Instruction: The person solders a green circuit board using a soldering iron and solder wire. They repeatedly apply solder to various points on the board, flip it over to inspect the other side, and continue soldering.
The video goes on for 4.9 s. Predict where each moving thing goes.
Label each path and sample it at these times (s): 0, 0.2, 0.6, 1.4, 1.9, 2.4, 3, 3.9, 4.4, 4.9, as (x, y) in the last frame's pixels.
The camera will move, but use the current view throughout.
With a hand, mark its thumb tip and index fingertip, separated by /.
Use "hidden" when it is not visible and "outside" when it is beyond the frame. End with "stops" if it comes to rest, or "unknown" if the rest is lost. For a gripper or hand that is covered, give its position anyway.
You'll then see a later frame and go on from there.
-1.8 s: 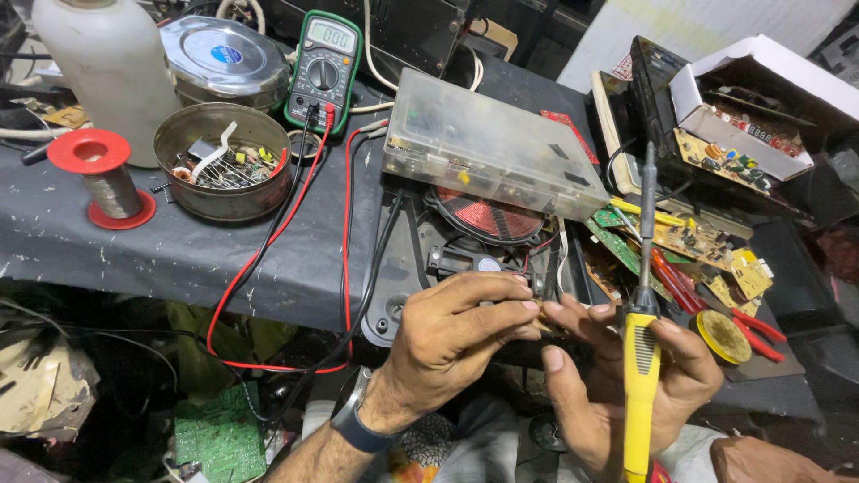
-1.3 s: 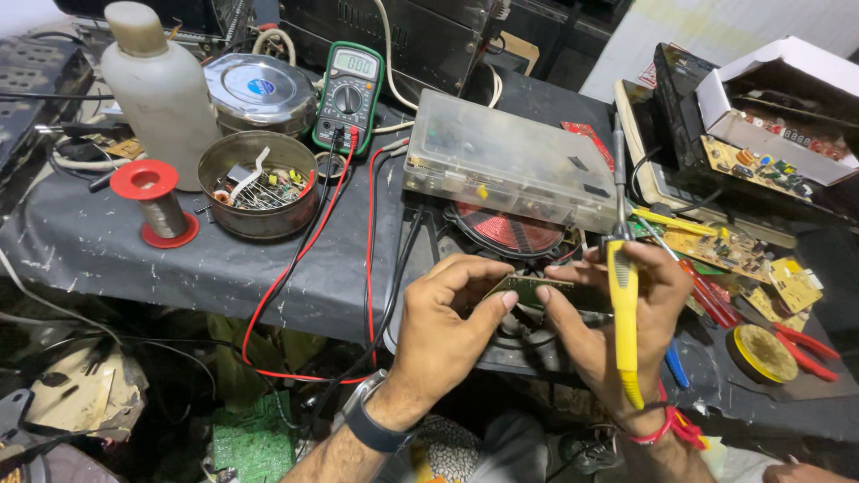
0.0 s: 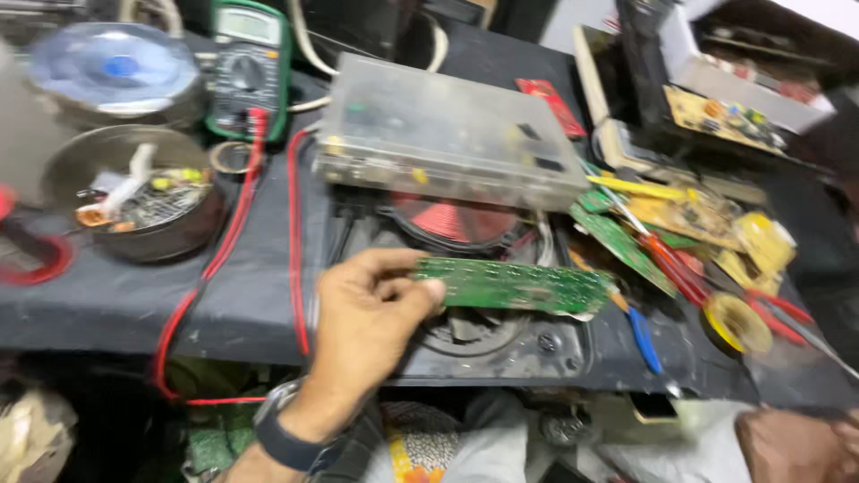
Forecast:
long green circuit board: (513, 287) (510, 292) (513, 299) (510, 300) (508, 302) (508, 302) (501, 327) (520, 298) (534, 275) (534, 275)
yellow soldering iron: (812, 335) (742, 341) (605, 352) (592, 346) (592, 341) (615, 335) (624, 306) (638, 262) hidden hidden
red spool of solder wire: (13, 241) (13, 241) (13, 241) (13, 241) (13, 241) (13, 241) (13, 241) (13, 241) (13, 241) (85, 162)
left hand: (427, 285)/(418, 262) (429, 290)/(423, 268) (434, 292)/(430, 268) (434, 293)/(431, 270) (431, 295)/(429, 274) (435, 294)/(431, 274) (423, 337)/(411, 294) (440, 340)/(431, 325) (236, 303)/(204, 280) (103, 174)/outside

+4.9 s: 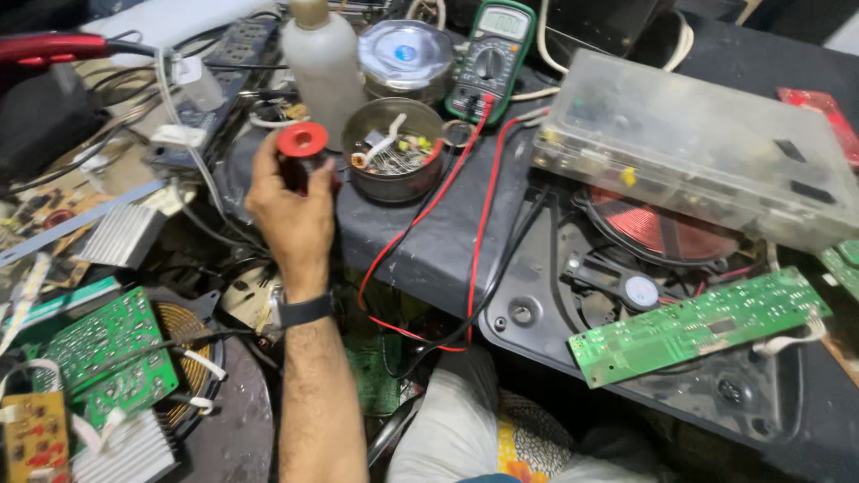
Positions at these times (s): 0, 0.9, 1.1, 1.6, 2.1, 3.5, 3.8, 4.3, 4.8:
yellow soldering iron: hidden outside outside outside outside hidden (844, 384) (770, 354) (778, 353)
red spool of solder wire: (305, 157) (694, 459) outside outside outside (445, 375) (467, 344) (516, 351) (527, 343)
round yellow flux tin: outside outside outside outside outside (853, 358) stops
left hand: (314, 166)/(253, 132) outside/(724, 401) outside/(754, 447) outside outside (483, 353)/(462, 342) (483, 334)/(464, 320) (501, 323)/(507, 304) (507, 321)/(519, 296)
right hand: (848, 358)/outside outside outside outside outside unknown

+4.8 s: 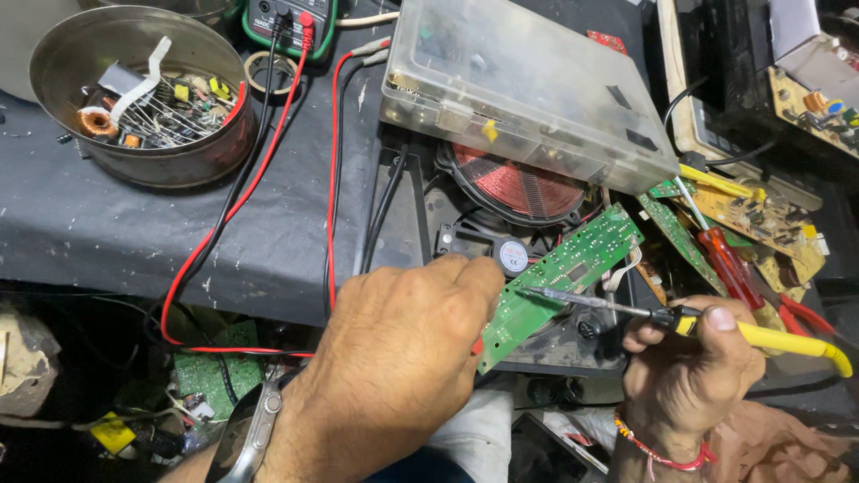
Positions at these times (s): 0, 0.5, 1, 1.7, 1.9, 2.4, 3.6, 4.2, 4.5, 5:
yellow soldering iron: (689, 322) (676, 320) (667, 317) (662, 312) (659, 310) (686, 314) (666, 311) (662, 313) stops
right hand: (721, 318)/(682, 326) (708, 316)/(674, 317) (696, 312)/(664, 311) (694, 300)/(658, 310) (692, 299)/(654, 310) (717, 307)/(671, 315) (701, 301)/(662, 308) (694, 308)/(661, 308) (692, 308)/(659, 309) (693, 315)/(665, 315)

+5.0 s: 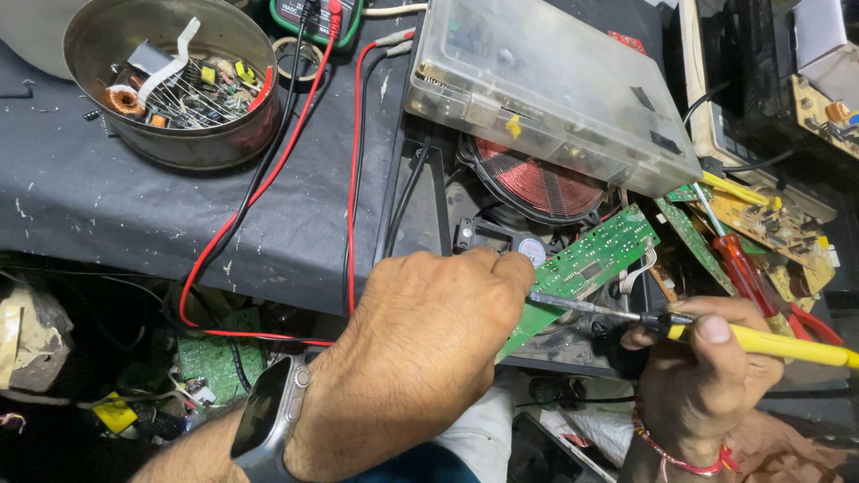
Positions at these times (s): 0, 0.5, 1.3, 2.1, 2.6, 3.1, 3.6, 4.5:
yellow soldering iron: (680, 327) (676, 292) (678, 314) (713, 311) (689, 315) (673, 317) (659, 315) (660, 317)
left hand: (472, 323)/(499, 285) (469, 326)/(500, 287) (469, 329)/(498, 287) (460, 315)/(480, 287) (447, 327)/(464, 296) (442, 338)/(464, 302) (455, 335)/(466, 308) (451, 326)/(465, 301)
right hand: (712, 327)/(682, 325) (714, 277)/(682, 296) (712, 313)/(684, 308) (747, 307)/(702, 312) (729, 312)/(688, 315) (709, 307)/(674, 314) (692, 304)/(658, 313) (695, 314)/(658, 315)

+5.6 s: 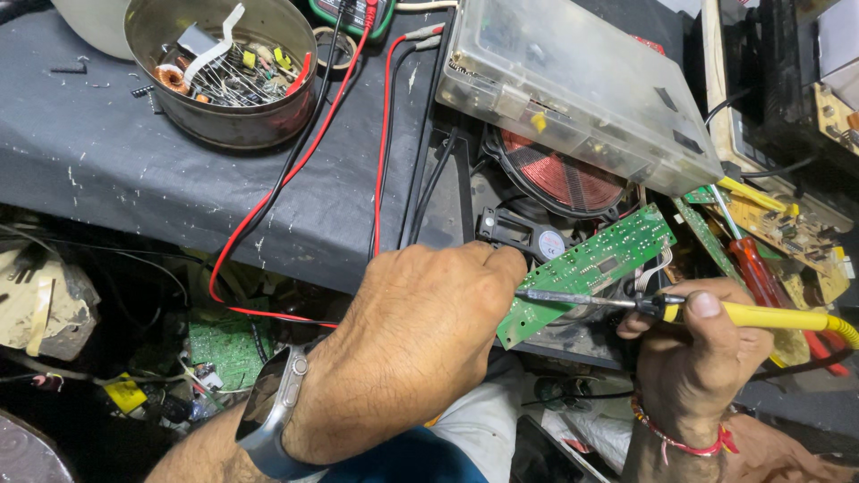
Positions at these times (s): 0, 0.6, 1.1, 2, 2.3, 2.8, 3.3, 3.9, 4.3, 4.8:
yellow soldering iron: (672, 310) (695, 309) (664, 317) (658, 316) (656, 315) (690, 316) (668, 328) (655, 328) (656, 328) (674, 328)
red spool of solder wire: hidden (468, 325) (467, 339) (465, 343) (467, 341) (451, 338) (461, 346) stops
left hand: (474, 311)/(491, 287) (455, 305)/(474, 279) (453, 319)/(471, 294) (451, 323)/(470, 296) (454, 319)/(473, 293) (436, 322)/(452, 296) (445, 326)/(464, 297) (447, 321)/(470, 292) (448, 318)/(469, 293) (448, 328)/(468, 296)
right hand: (703, 304)/(672, 308) (730, 304)/(686, 308) (695, 313)/(662, 317) (691, 310)/(654, 313) (688, 311)/(653, 314) (727, 313)/(676, 313) (710, 327)/(666, 326) (690, 326)/(658, 327) (692, 327)/(661, 325) (717, 326)/(670, 329)

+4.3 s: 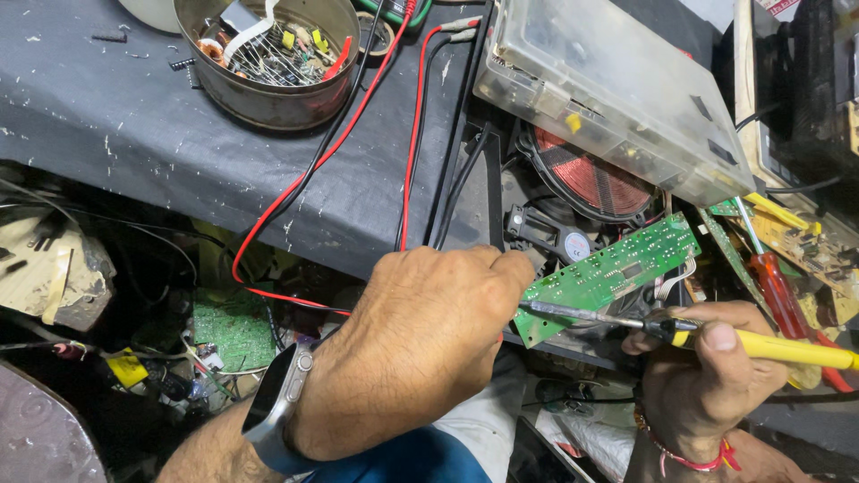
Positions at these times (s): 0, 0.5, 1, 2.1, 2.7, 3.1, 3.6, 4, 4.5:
yellow soldering iron: (682, 334) (702, 335) (693, 334) (700, 335) (687, 337) (687, 338) (726, 337) (751, 339) (719, 333)
red spool of solder wire: (495, 339) (496, 340) (504, 344) (496, 341) (490, 332) (486, 326) (481, 318) (509, 289) (565, 307)
left hand: (483, 310)/(505, 285) (482, 320)/(504, 289) (488, 320)/(512, 286) (479, 321)/(503, 292) (488, 319)/(514, 290) (495, 318)/(514, 294) (483, 306)/(493, 283) (512, 298)/(533, 241) (556, 300)/(579, 252)
right hand: (721, 335)/(686, 331) (748, 335)/(696, 336) (731, 334)/(691, 337) (745, 332)/(696, 332) (725, 338)/(686, 338) (727, 338)/(687, 337) (776, 343)/(713, 341) (797, 344)/(740, 342) (761, 338)/(719, 333)

